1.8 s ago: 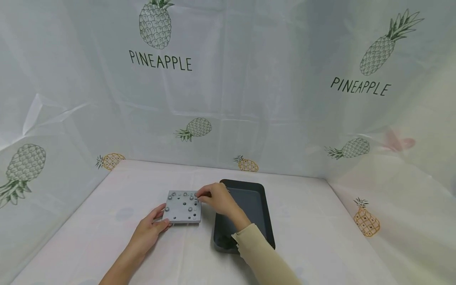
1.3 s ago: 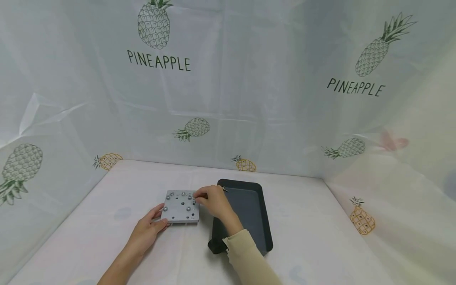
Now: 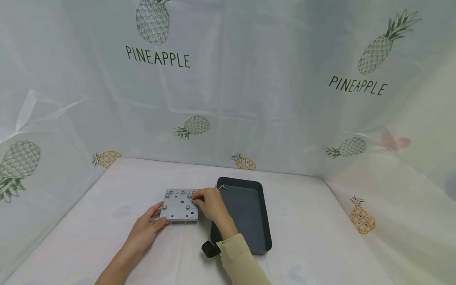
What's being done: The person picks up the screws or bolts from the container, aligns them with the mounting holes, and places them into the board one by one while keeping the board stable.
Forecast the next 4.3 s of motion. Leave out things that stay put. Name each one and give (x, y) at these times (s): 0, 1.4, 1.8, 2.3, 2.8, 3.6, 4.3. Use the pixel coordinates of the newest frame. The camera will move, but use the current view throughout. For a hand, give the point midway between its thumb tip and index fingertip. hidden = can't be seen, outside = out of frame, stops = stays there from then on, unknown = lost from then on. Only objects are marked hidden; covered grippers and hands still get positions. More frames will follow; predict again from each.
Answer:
right hand: (192, 203) (224, 183) (226, 187) (224, 190) (225, 192) (224, 191) (219, 193)

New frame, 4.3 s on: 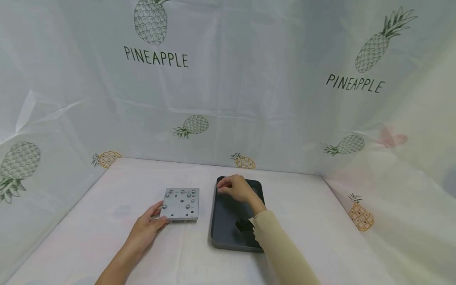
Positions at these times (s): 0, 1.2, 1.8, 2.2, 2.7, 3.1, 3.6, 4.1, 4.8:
small silver screw: (218, 189) (203, 204) (197, 205) (192, 208) stops
right hand: (218, 192) (202, 205) (196, 209) (192, 210) (191, 210) (191, 212) (191, 213) (191, 213) (213, 188)

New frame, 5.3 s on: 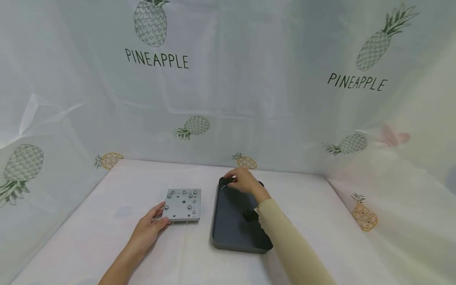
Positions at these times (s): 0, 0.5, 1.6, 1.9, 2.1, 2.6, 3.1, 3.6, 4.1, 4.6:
small silver screw: (224, 187) (224, 187) (225, 187) (226, 187) (225, 187) (224, 187) (220, 187) (216, 191) (209, 197) (198, 202)
right hand: (227, 183) (224, 189) (228, 191) (229, 191) (229, 190) (226, 186) (221, 187) (216, 192) (207, 198) (198, 204)

